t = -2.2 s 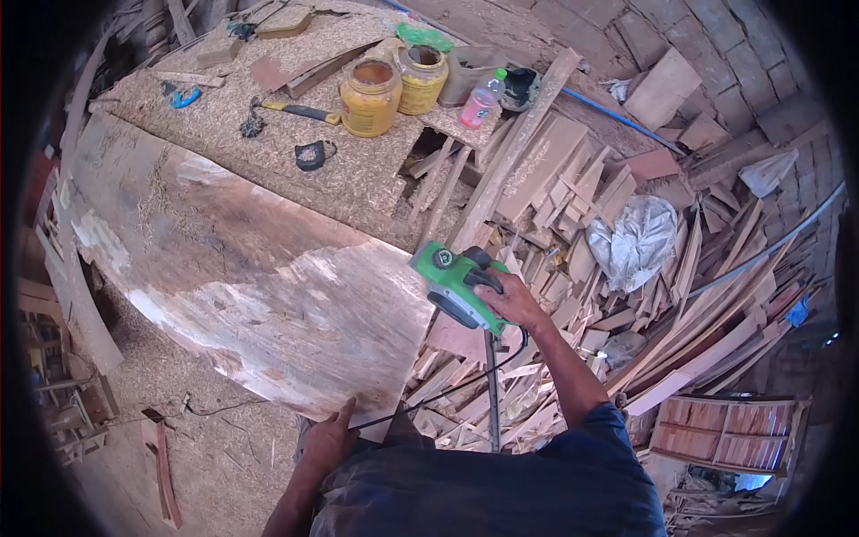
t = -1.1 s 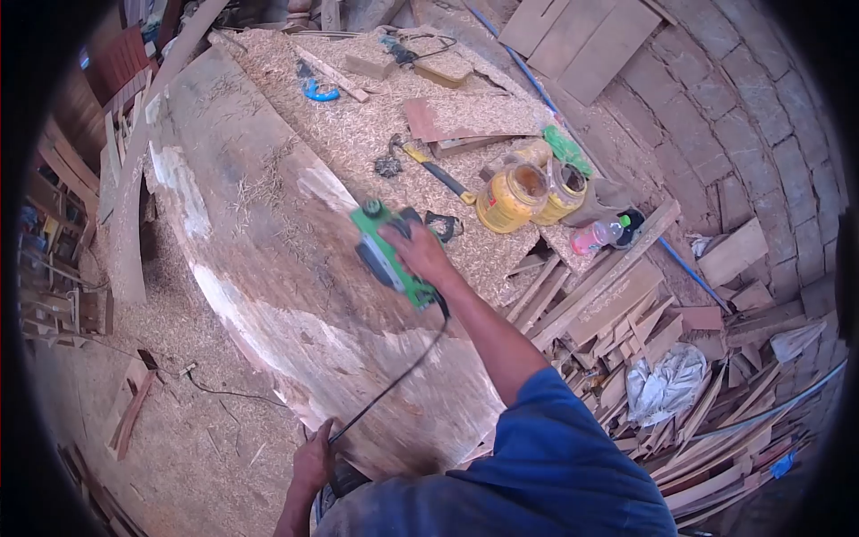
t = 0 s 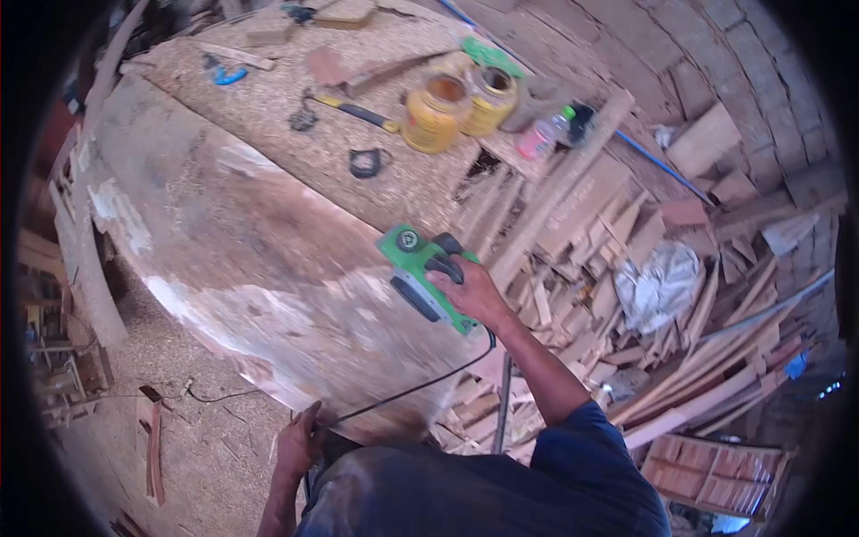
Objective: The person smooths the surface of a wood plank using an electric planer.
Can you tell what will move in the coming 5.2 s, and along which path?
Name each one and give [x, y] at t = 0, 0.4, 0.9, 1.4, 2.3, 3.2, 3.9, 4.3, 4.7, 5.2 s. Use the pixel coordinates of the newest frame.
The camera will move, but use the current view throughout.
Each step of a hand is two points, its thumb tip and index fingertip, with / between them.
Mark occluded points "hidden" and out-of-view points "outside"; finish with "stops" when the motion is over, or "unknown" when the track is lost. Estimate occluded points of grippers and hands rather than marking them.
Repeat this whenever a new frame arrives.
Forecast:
green electric planer: [429, 277] [301, 188] [190, 120] [280, 174] [183, 112] [311, 212] [186, 118] [153, 99] [140, 92] [137, 91]
left hand: [327, 433]/[319, 403] [232, 360]/[223, 338] [178, 313]/[171, 298] [201, 312]/[194, 286] [215, 313]/[212, 293] [291, 363]/[292, 334] [255, 271]/[267, 243] [138, 170]/[138, 156] [107, 160]/[98, 160] [108, 159]/[99, 159]
right hand: [427, 279]/[443, 263] [293, 179]/[323, 159] [170, 104]/[191, 109] [278, 175]/[306, 166] [164, 96]/[185, 105] [305, 212]/[333, 203] [176, 109]/[192, 115] [144, 90]/[159, 96] [131, 82]/[144, 88] [132, 82]/[145, 86]

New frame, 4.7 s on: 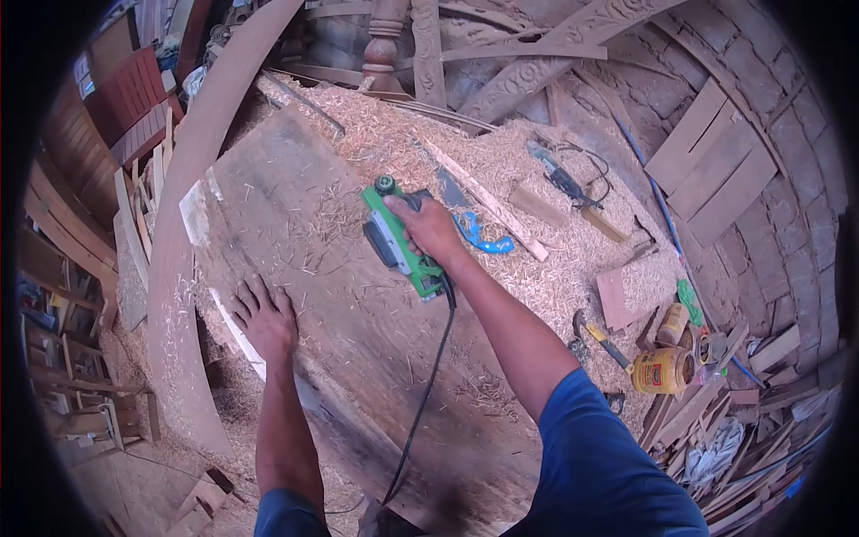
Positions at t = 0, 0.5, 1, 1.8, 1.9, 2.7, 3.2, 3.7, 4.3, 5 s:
green electric planer: [404, 236] [390, 223] [299, 120] [331, 156] [325, 148] [276, 107] [290, 137] [265, 111] [274, 145] [262, 142]
left hand: [279, 292]/[253, 277] [279, 290]/[252, 273] [226, 232]/[201, 226] stops
right hand: [384, 201]/[404, 226] [381, 196]/[403, 220] [289, 93]/[305, 111] [325, 139]/[344, 156] [321, 132]/[339, 151] [263, 81]/[279, 99] [279, 117]/[298, 134] [250, 85]/[266, 103] [262, 125]/[281, 140] [246, 119]/[270, 127]

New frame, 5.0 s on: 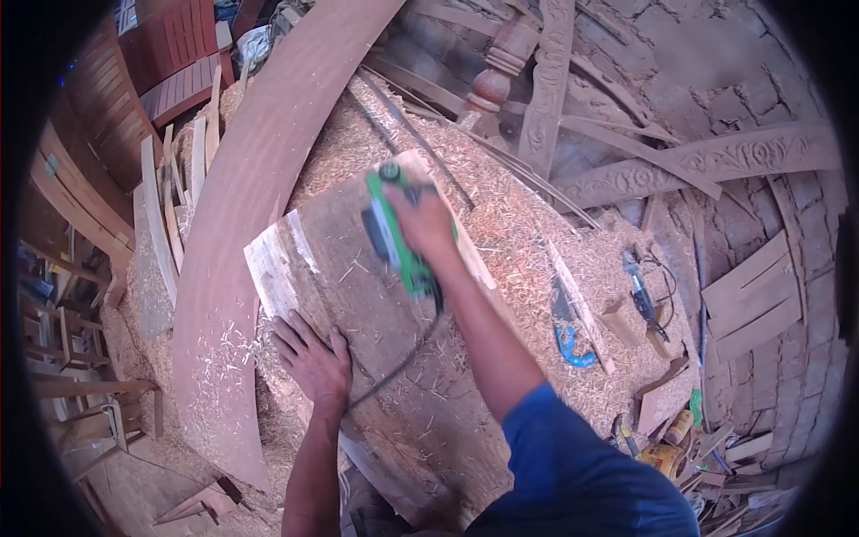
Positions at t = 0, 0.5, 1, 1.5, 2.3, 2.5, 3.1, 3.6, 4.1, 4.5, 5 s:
green electric planer: [401, 230] [399, 236] [372, 186] [391, 264] [380, 280] [382, 297] [329, 192] [338, 286] [299, 205] [312, 315] [274, 213]
left hand: [332, 332]/[291, 314] [332, 332]/[290, 313] [332, 333]/[289, 315] [332, 331]/[289, 314] [329, 332]/[288, 316] [327, 333]/[288, 317] [324, 332]/[286, 317] [311, 335]/[282, 322] [303, 337]/[278, 321] [279, 339]/[280, 328] [279, 336]/[286, 334]
right hand: [386, 192]/[409, 202] [384, 201]/[402, 223] [353, 142]/[373, 165] [376, 235]/[394, 243] [362, 256]/[383, 257] [365, 281]/[387, 280] [307, 150]/[329, 172] [318, 266]/[346, 270] [275, 166]/[303, 184] [286, 301]/[323, 300] [247, 183]/[273, 196]

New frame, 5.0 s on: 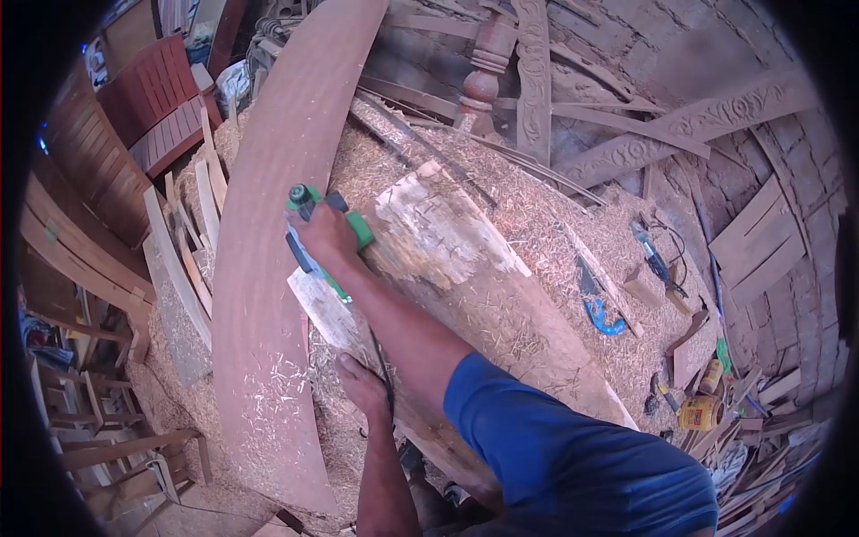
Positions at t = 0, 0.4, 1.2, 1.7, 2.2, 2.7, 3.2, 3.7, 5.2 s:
green electric planer: [321, 239] [405, 323] [398, 293] [384, 261] [405, 278] [430, 270] [402, 217] [531, 312] [561, 300]
right hand: [290, 215]/[315, 224] [386, 328]/[412, 322] [370, 291]/[394, 289] [359, 244]/[387, 248] [379, 259]/[402, 258] [414, 256]/[434, 258] [376, 185]/[395, 197] [535, 312]/[544, 308] [570, 297]/[571, 295]

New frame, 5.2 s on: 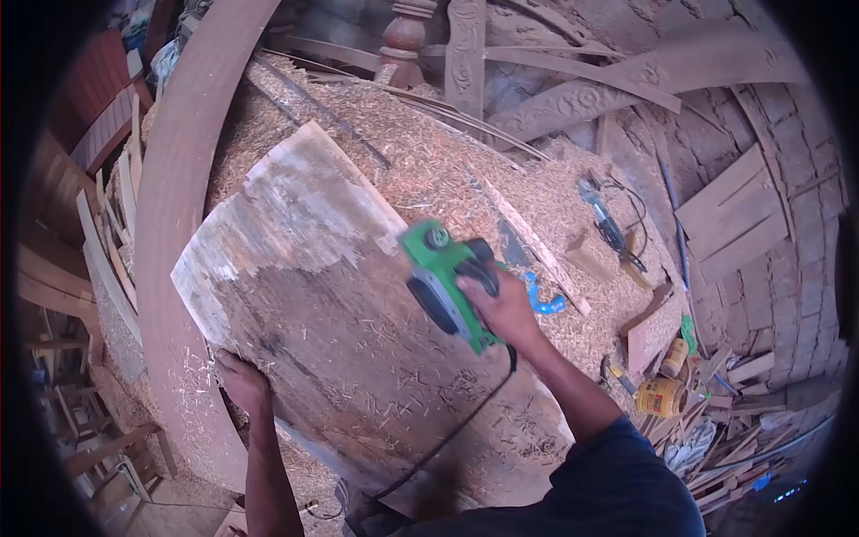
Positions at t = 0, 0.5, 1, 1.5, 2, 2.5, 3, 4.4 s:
green electric planer: [452, 285] [311, 139] [454, 289] [354, 184] [315, 146] [398, 247] [320, 159] [301, 187]
right hand: [460, 283]/[471, 277] [288, 92]/[312, 120] [462, 293]/[472, 274] [336, 148]/[360, 168] [290, 100]/[316, 127] [397, 235]/[416, 235] [297, 117]/[326, 148] [280, 149]/[307, 168]

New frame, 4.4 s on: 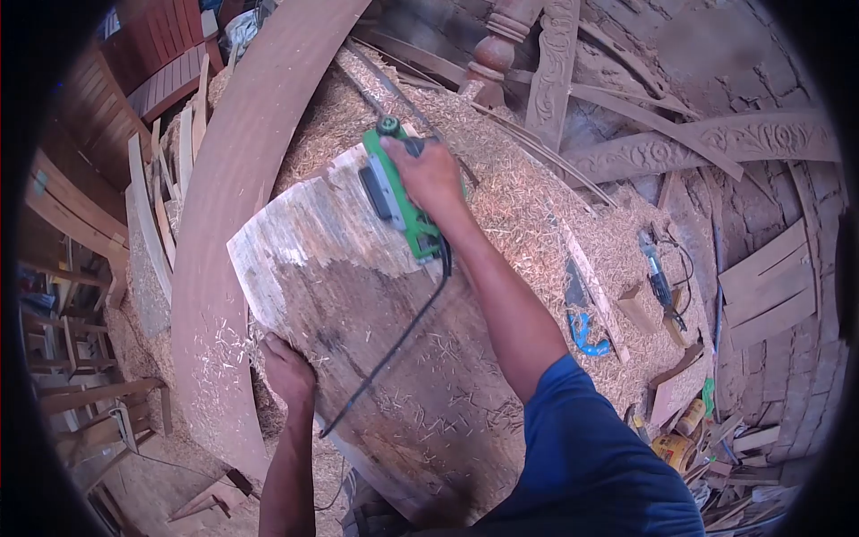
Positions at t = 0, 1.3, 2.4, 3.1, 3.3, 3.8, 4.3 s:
green electric planer: [400, 189] [376, 195] [354, 225] [400, 267] [443, 315] [383, 207] [388, 209]
right hand: [387, 145]/[408, 171] [353, 152]/[384, 172] [317, 212]/[353, 221] [371, 260]/[401, 261] [433, 320]/[461, 301] [359, 168]/[387, 184] [363, 168]/[388, 177]

